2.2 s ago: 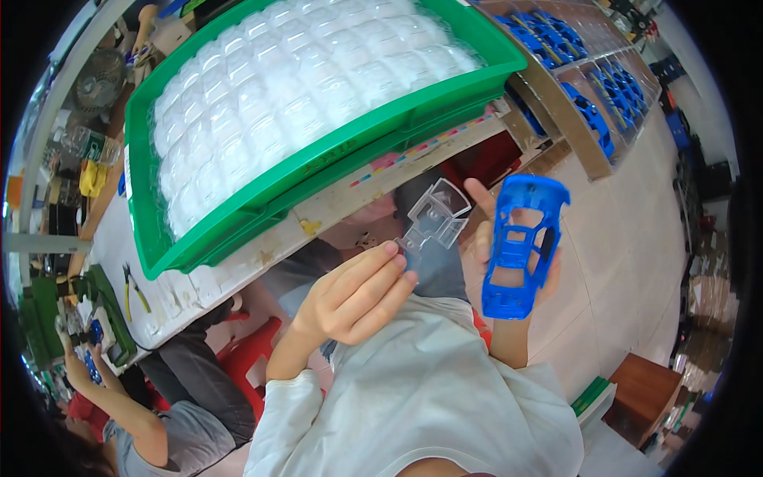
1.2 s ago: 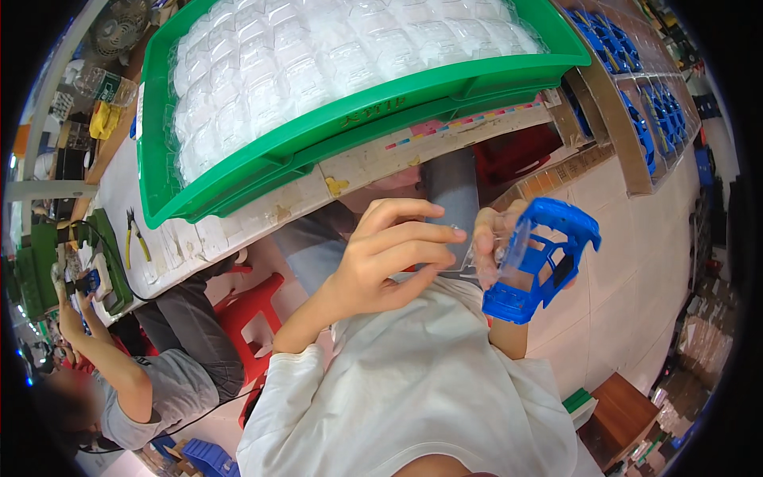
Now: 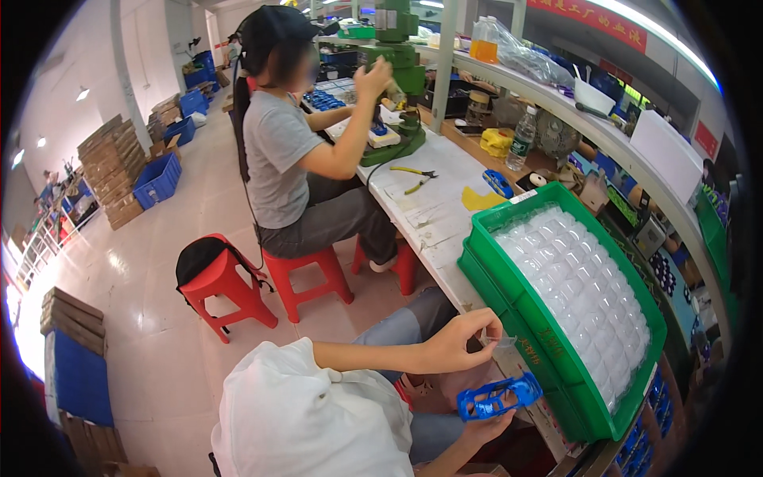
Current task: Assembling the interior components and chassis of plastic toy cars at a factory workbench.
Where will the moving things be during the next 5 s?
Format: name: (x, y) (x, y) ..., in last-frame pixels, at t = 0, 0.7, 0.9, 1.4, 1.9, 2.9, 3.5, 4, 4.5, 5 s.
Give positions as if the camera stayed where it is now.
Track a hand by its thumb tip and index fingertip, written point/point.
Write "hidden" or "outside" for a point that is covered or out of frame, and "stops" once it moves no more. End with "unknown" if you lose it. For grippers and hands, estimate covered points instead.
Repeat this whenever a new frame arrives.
blue toy car body shell: (498, 397) (486, 341) (468, 342) (470, 338) (489, 353) (471, 351) (478, 360) (487, 359) stops
clear plastic car window insert: (503, 349) (421, 310) (426, 334) (455, 346) (486, 348) (465, 331) (471, 360) (476, 362) (473, 357) (478, 367)
left hand: (493, 346)/(496, 337) (416, 341)/(414, 332) (402, 369)/(407, 358) (420, 366)/(433, 362) (455, 365)/(469, 360) (436, 345)/(442, 335) (444, 380)/(457, 373) (442, 378)/(459, 379) (444, 371)/(463, 367) (455, 396)/(469, 368)
right hand: (517, 409)/(507, 386) (508, 365)/(493, 334) (471, 365)/(473, 327) (485, 348)/(487, 321) (501, 368)/(500, 341) (470, 364)/(487, 349) (489, 389)/(493, 359) (482, 375)/(507, 365) (478, 370)/(499, 363) (473, 387)/(498, 368)

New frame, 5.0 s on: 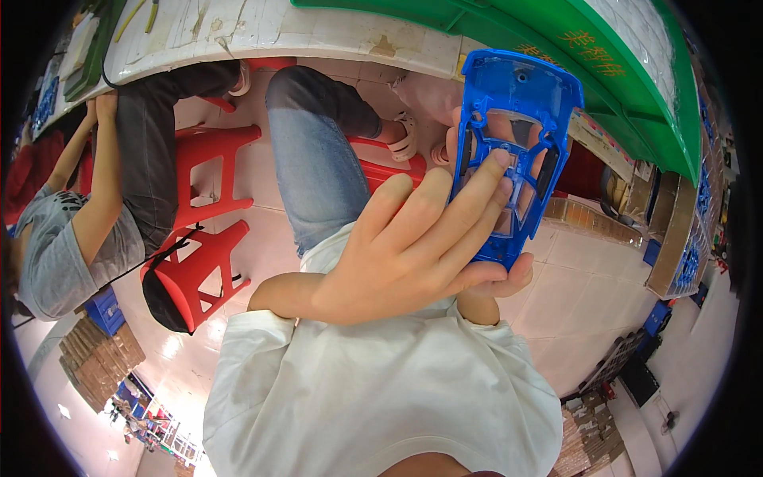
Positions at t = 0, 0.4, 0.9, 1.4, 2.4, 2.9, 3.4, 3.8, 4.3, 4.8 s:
blue toy car body shell: (510, 157) (507, 161) (486, 134) (406, 143) (416, 136) (406, 129) (408, 112) (408, 115) (414, 109) (416, 108)
clear plastic car window insert: (503, 176) (505, 179) (485, 157) (423, 157) (420, 148) (414, 141) (420, 121) (422, 121) stops
left hand: (503, 264)/(490, 189) (506, 253)/(499, 171) (467, 226)/(493, 145) (411, 121)/(370, 53) (412, 129)/(385, 81) (392, 115)/(367, 69) (420, 138)/(396, 92) (423, 138)/(400, 94) (427, 136)/(407, 93) (432, 139)/(408, 91)
right hand: (539, 278)/(525, 135) (550, 266)/(515, 129) (501, 233)/(512, 105) (502, 200)/(432, 103) (432, 129)/(451, 143) (433, 129)/(437, 133) (436, 135)/(433, 141) (440, 136)/(438, 144) stops

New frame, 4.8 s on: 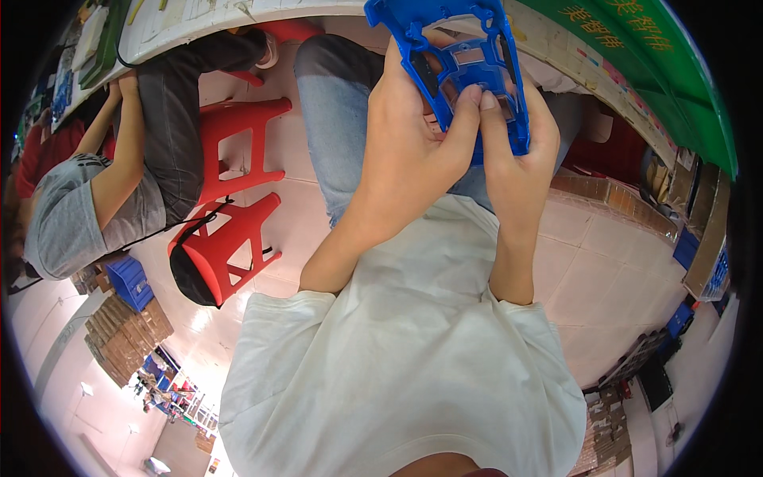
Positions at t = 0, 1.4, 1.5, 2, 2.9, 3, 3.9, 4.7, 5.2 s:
blue toy car body shell: (463, 62) (478, 79) (478, 79) (482, 81) (498, 71) (504, 75) (514, 81) (485, 78) (409, 56)
clear plastic car window insert: (473, 74) (478, 86) (478, 86) (480, 86) (487, 78) (488, 78) (496, 85) (482, 87) (429, 53)
left hand: (481, 96)/(453, 41) (470, 100)/(457, 62) (469, 100)/(456, 62) (479, 103)/(466, 61) (476, 96)/(473, 68) (472, 96)/(474, 67) (478, 97)/(488, 77) (465, 74)/(450, 43) (418, 67)/(376, 18)
right hand: (485, 90)/(488, 101) (493, 100)/(501, 104) (493, 101)/(500, 104) (492, 108)/(503, 106) (492, 97)/(500, 101) (495, 93)/(499, 90) (498, 102)/(505, 80) (476, 103)/(480, 87) (446, 191)/(474, 107)

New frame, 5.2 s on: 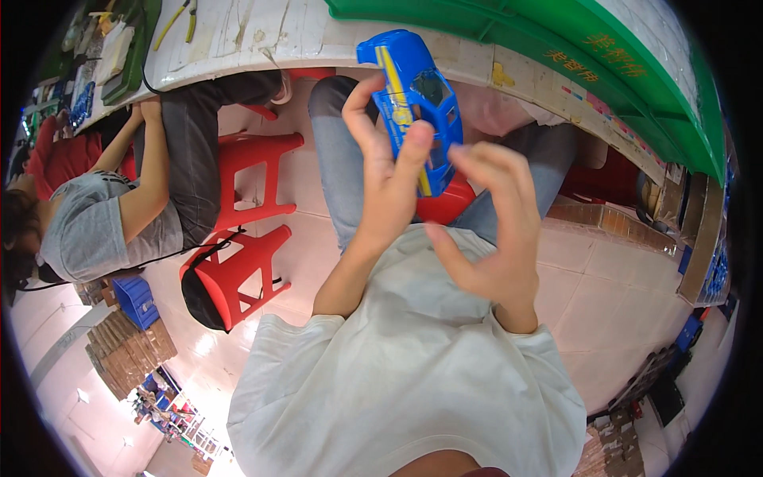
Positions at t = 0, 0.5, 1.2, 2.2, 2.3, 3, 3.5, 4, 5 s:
blue toy car body shell: (412, 110) (442, 136) (464, 167) (182, 17) (180, 18) (192, 11) (192, 11) (192, 11) hidden
clear plastic car window insert: (429, 107) (449, 140) (472, 173) hidden hidden hidden hidden hidden hidden
blue toy car body shell: hidden hidden hidden hidden hidden (720, 259) (699, 331) (610, 174) (559, 180)
clear plastic car window insert: hidden hidden hidden hidden hidden hidden outside (604, 209) (427, 103)
left hand: (420, 123)/(386, 74) (392, 128)/(456, 96) (423, 141)/(476, 131) (190, 24)/(176, 21) (185, 16)/(167, 12) outside unknown
right hand: (444, 224)/(464, 154) (599, 261)/(603, 99) (570, 309)/(504, 139) (732, 220)/(730, 224) (713, 241)/(714, 244) (714, 250)/(717, 269) (695, 379)/(721, 327) (661, 181)/(613, 114) (603, 166)/(549, 121)

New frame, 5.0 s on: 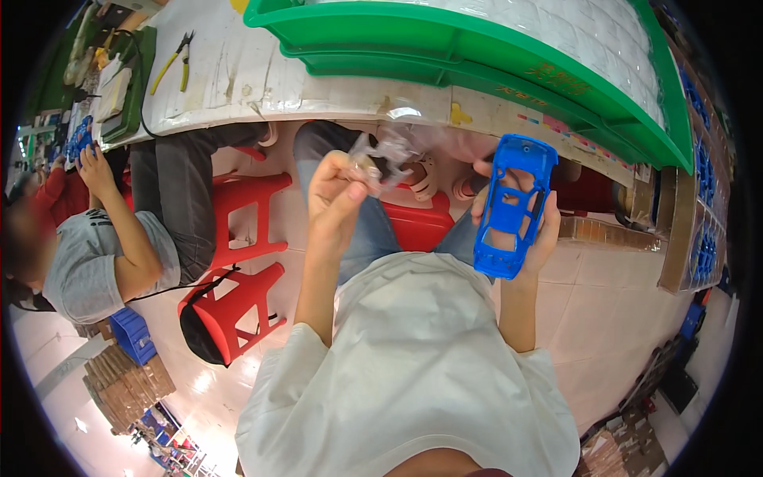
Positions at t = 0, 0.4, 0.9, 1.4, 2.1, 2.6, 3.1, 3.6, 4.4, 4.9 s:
blue toy car body shell: (515, 206) (542, 230) (554, 229) (544, 233) (550, 246) (561, 268) (558, 224) (529, 207) (528, 205) (523, 205)
clear plastic car window insert: (387, 155) (474, 180) (480, 188) (473, 165) (483, 187) (477, 183) (447, 161) (518, 243) (511, 242) (515, 222)
left hand: (358, 188)/(355, 177) (434, 201)/(431, 191) (425, 177)/(425, 149) (438, 218)/(443, 198) (432, 221)/(444, 203) (427, 212)/(438, 200) (407, 197)/(404, 175) (484, 282)/(508, 286) (471, 293)/(501, 281) (481, 274)/(502, 267)
right hand: (555, 186)/(502, 154) (596, 227)/(515, 163) (607, 224)/(530, 154) (573, 258)/(546, 165) (573, 295)/(531, 194) (623, 259)/(570, 148) (608, 227)/(555, 156) (578, 199)/(521, 154) (575, 200)/(519, 157) (567, 198)/(512, 160)

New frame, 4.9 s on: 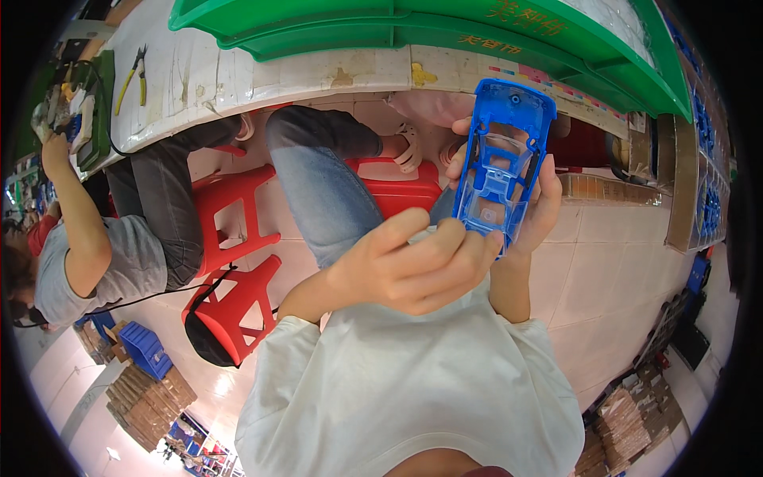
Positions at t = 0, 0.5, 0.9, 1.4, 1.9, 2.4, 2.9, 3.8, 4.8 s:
blue toy car body shell: (503, 165) (504, 163) (501, 160) (500, 162) (506, 170) (491, 172) (440, 183) (385, 154) (397, 156)
clear plastic car window insert: (495, 185) (496, 180) (494, 174) (496, 176) (501, 182) (488, 184) (442, 194) (392, 165) (402, 163)
left hand: (462, 249)/(484, 240) (470, 239)/(476, 233) (457, 230)/(490, 213) (482, 240)/(487, 187) (500, 244)/(492, 178) (472, 250)/(485, 188) (415, 184)/(369, 107) (386, 145)/(365, 124) (393, 142)/(382, 129)
right hand: (555, 152)/(484, 115) (556, 152)/(484, 116) (553, 148)/(482, 110) (546, 160)/(488, 114) (566, 178)/(478, 119) (543, 189)/(473, 118) (492, 148)/(423, 131) (402, 149)/(409, 149) (409, 145)/(424, 148)

